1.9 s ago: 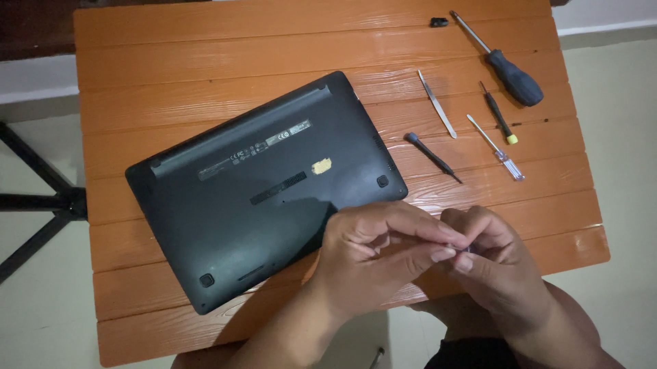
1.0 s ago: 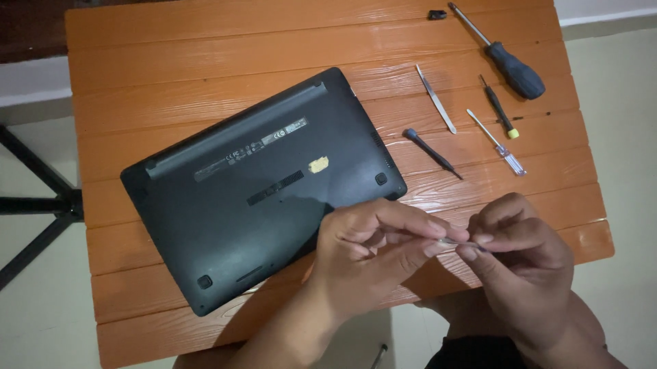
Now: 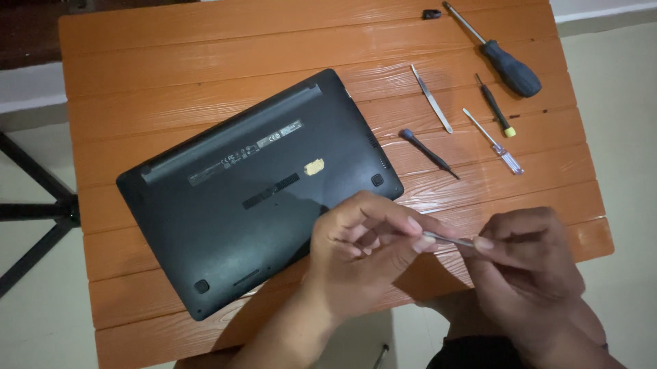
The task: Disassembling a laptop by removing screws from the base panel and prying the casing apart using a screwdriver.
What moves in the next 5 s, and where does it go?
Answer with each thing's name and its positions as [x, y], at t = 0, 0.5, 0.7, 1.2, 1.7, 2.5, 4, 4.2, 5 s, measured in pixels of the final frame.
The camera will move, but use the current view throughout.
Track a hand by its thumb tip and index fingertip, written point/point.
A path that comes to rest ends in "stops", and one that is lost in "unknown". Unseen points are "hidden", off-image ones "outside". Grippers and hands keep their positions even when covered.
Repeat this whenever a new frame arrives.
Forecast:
black laptop: [260, 193] [260, 193] [260, 193] [260, 193] [260, 193] [260, 193] [260, 193] [263, 179] [257, 184]
clear purple-handled Phillips screwdriver: [467, 243] [405, 243] [395, 244] [392, 227] [402, 234] [403, 233] [535, 189] [528, 154] [456, 177]
left hand: [431, 241]/[414, 231] [353, 230]/[360, 229] [333, 231]/[351, 227] [340, 201]/[346, 203] [361, 215]/[372, 210] [392, 228]/[393, 222] [391, 219]/[377, 183] [374, 207]/[333, 152] [366, 203]/[316, 150]
right hand: [462, 238]/[479, 249] [423, 245]/[425, 243] [412, 246]/[417, 247] [401, 237]/[398, 227] [423, 235]/[397, 237] [411, 246]/[408, 239] [560, 207]/[573, 207] [591, 158]/[570, 153] [478, 160]/[480, 166]

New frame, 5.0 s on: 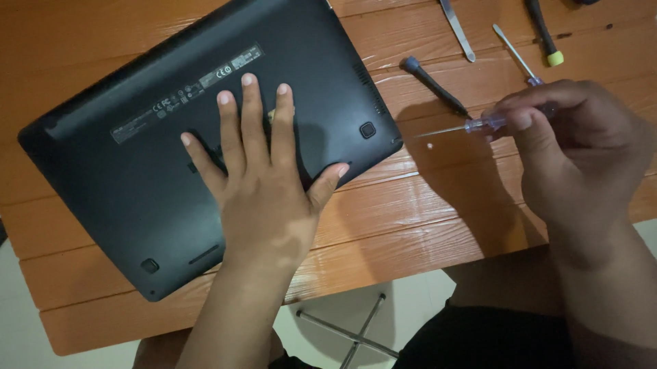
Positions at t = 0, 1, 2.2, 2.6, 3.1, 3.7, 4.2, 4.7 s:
black laptop: [214, 138] [210, 144] [209, 143] [209, 142] [209, 144] [205, 147] [203, 148] [204, 153]
clear purple-handled Phillips screwdriver: [474, 126] [505, 115] [461, 59] stops
black precision screwdriver with blue cap: [436, 88] [436, 88] [436, 88] [436, 88] [436, 88] [436, 88] [432, 98] [484, 121]
left hand: [350, 163]/[283, 91] [360, 170]/[311, 95] [352, 183]/[348, 126] [353, 182]/[348, 126] [353, 182]/[347, 124] [353, 182]/[347, 125] [361, 182]/[353, 126] [413, 192]/[414, 180]
right hand: [510, 101]/[510, 110] [570, 89]/[573, 75] [560, 59]/[554, 58] [524, 73]/[525, 70] [493, 74]/[507, 71] [545, 53]/[533, 62] [446, 107]/[446, 103] [470, 135]/[450, 136]

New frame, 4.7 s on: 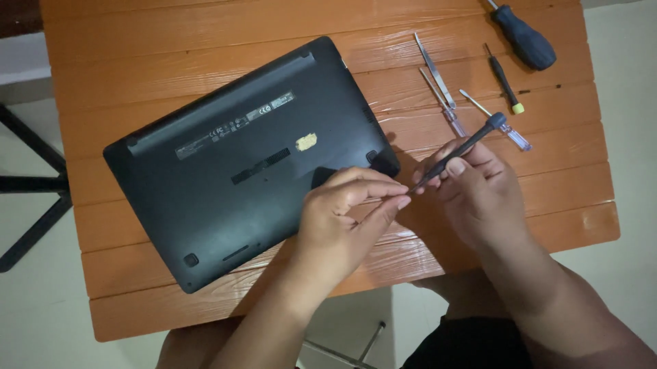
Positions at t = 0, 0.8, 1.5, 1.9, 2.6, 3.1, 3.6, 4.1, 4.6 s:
black precision screwdriver with blue cap: [458, 152] [452, 166] [454, 154] [449, 155] [446, 160] [448, 172] [447, 167] [450, 153] [447, 144]
left hand: [407, 201]/[408, 192] [388, 188]/[388, 188] [365, 197]/[337, 130] [366, 198]/[336, 130] [368, 198]/[337, 130] [367, 198]/[337, 130] [367, 198]/[335, 130] [367, 198]/[337, 129] [349, 179]/[313, 121]
right hand: [449, 162]/[435, 163] [439, 173]/[435, 160] [437, 154]/[436, 157] [429, 158]/[429, 155] [425, 166]/[426, 158] [428, 178]/[428, 171] [420, 168]/[427, 167] [429, 157]/[430, 152] [436, 147]/[443, 136]

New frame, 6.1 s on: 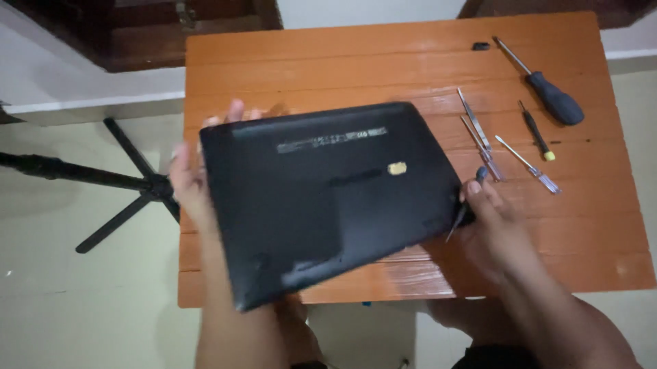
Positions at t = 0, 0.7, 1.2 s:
black laptop: [331, 195] [167, 289] [148, 307]
black precision screwdriver with blue cap: [466, 203] [501, 256] [495, 317]
left hand: [199, 142]/[213, 120] [37, 244]/[44, 232] outside
right hand: [473, 186]/[463, 200] [513, 248]/[487, 271] [531, 306]/[486, 302]

